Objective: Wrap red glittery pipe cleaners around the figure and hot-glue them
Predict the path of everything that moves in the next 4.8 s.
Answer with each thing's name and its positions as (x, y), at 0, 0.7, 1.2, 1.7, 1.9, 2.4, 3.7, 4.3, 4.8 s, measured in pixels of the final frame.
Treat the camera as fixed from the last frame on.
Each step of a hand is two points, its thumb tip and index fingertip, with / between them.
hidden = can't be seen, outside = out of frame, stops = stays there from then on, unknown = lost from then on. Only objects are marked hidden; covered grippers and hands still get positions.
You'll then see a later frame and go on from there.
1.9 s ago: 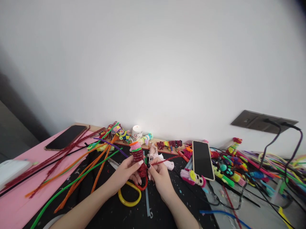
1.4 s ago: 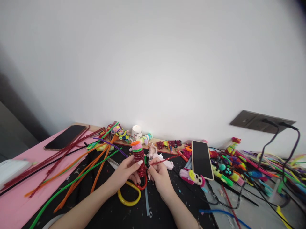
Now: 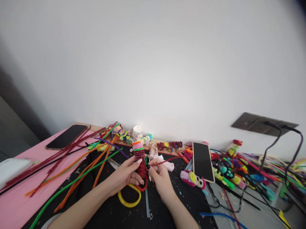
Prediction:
pipe cleaner figure with red glittery body and orange top: (140, 158) (141, 158) (140, 159) (140, 159) (141, 159) (139, 156) (131, 147) (129, 145) (128, 144)
red glittery pipe cleaner: (165, 161) (165, 161) (165, 161) (166, 161) (167, 162) (171, 182) (115, 179) (128, 190) (133, 190)
left hand: (143, 160)/(145, 158) (145, 170)/(147, 158) (146, 169)/(147, 159) (144, 170)/(146, 158) (144, 169)/(145, 157) (143, 168)/(144, 158) (136, 155)/(135, 143) (135, 153)/(134, 144) (136, 154)/(134, 145)
right hand: (148, 165)/(150, 165) (148, 164)/(149, 166) (148, 164)/(150, 165) (148, 164)/(149, 166) (148, 165)/(150, 167) (150, 170)/(149, 177) (159, 163)/(158, 157) (156, 167)/(153, 163) unknown

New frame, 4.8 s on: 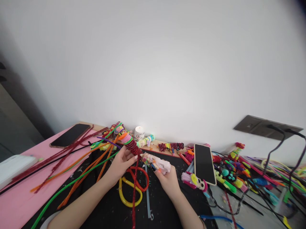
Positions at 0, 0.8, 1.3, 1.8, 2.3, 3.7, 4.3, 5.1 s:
pipe cleaner figure with red glittery body and orange top: (131, 144) (131, 145) (131, 146) (131, 146) (131, 145) (131, 146) (131, 145) (142, 156)
red glittery pipe cleaner: (135, 190) (138, 191) (136, 191) (134, 191) (134, 190) (132, 191) (132, 190) (172, 176)
left hand: (138, 154)/(136, 145) (138, 155)/(137, 147) (138, 156)/(136, 147) (138, 155)/(136, 147) (139, 155)/(137, 146) (139, 157)/(138, 147) (139, 155)/(136, 147) (144, 170)/(148, 157)

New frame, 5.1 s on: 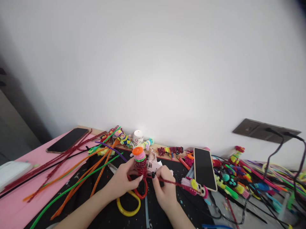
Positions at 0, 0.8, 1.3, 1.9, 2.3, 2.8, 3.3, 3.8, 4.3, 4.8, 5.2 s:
pipe cleaner figure with red glittery body and orange top: (140, 162) (142, 166) (144, 165) (145, 166) (144, 165) (144, 165) (144, 165) (143, 164) (142, 160) (133, 152) (132, 151)
red glittery pipe cleaner: (171, 183) (170, 172) (170, 174) (170, 176) (170, 177) (170, 177) (170, 178) (169, 179) (164, 197) (130, 177) (127, 175)
left hand: (143, 176)/(147, 162) (144, 181)/(149, 161) (144, 177)/(149, 158) (143, 179)/(146, 155) (148, 185)/(150, 155) (148, 182)/(148, 157) (147, 178)/(146, 155) (146, 177)/(144, 154) (144, 174)/(139, 151) (138, 161)/(130, 146) (136, 159)/(131, 145)
right hand: (156, 175)/(156, 183) (153, 171)/(154, 182) (153, 173)/(153, 184) (153, 173)/(152, 183) (152, 174)/(149, 181) (152, 174)/(149, 181) (152, 174)/(149, 182) (151, 175)/(148, 182) (148, 180)/(145, 188) (161, 176)/(158, 160) (162, 175)/(160, 161)

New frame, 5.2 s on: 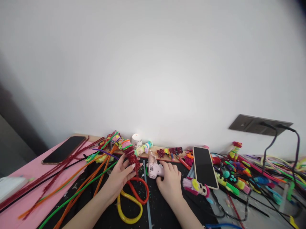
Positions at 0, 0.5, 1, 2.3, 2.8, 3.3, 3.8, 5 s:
pipe cleaner figure with red glittery body and orange top: (131, 156) (132, 154) (130, 152) (131, 153) (131, 153) (140, 158) (142, 160) (145, 164)
red glittery pipe cleaner: (127, 180) (125, 188) (129, 191) (135, 193) (134, 193) (145, 201) (168, 181) (165, 181)
left hand: (135, 163)/(129, 150) (134, 163)/(131, 150) (135, 162)/(132, 149) (135, 163)/(133, 150) (134, 162)/(132, 150) (139, 169)/(136, 152) (141, 173)/(139, 153) (142, 177)/(146, 163)
right hand: (163, 177)/(160, 163) (159, 173)/(157, 167) (155, 176)/(153, 176) (156, 174)/(153, 172) (161, 172)/(158, 165) (149, 187)/(151, 184) (158, 176)/(157, 181) (156, 175)/(154, 179)

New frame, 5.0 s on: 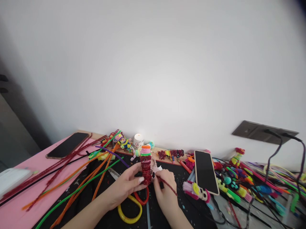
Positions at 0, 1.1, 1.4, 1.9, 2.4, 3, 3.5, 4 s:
pipe cleaner figure with red glittery body and orange top: (146, 165) (145, 165) (145, 166) (143, 162) (143, 161) (134, 153) (133, 153) (132, 151)
red glittery pipe cleaner: (165, 183) (163, 183) (163, 184) (163, 186) (159, 197) (129, 180) (129, 182) (135, 179)
left hand: (143, 177)/(147, 163) (146, 178)/(148, 161) (146, 178)/(147, 161) (144, 174)/(143, 158) (143, 174)/(141, 156) (137, 163)/(134, 151) stops
right hand: (157, 176)/(154, 180) (155, 177)/(153, 181) (155, 177)/(153, 181) (155, 178)/(152, 182) (151, 185)/(145, 185) (163, 181)/(160, 166) (162, 174)/(159, 165) (156, 178)/(156, 180)

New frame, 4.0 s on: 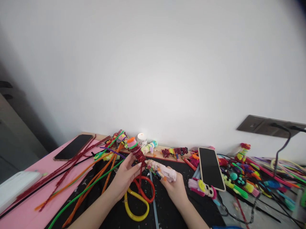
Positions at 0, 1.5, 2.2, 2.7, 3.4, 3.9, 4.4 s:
pipe cleaner figure with red glittery body and orange top: (136, 151) (137, 151) (147, 163) (149, 164) (150, 164) stops
red glittery pipe cleaner: (140, 178) (141, 179) (168, 195) (172, 182) stops
left hand: (140, 162)/(138, 150) (140, 162)/(137, 149) (149, 174)/(148, 158) (151, 178)/(151, 160) (150, 178)/(151, 161) (151, 177)/(154, 162) (150, 179)/(155, 163)
right hand: (161, 177)/(162, 178) (164, 174)/(161, 173) (157, 182)/(159, 184) (163, 174)/(161, 181) (161, 174)/(158, 178) (161, 174)/(159, 179) (160, 176)/(158, 181)

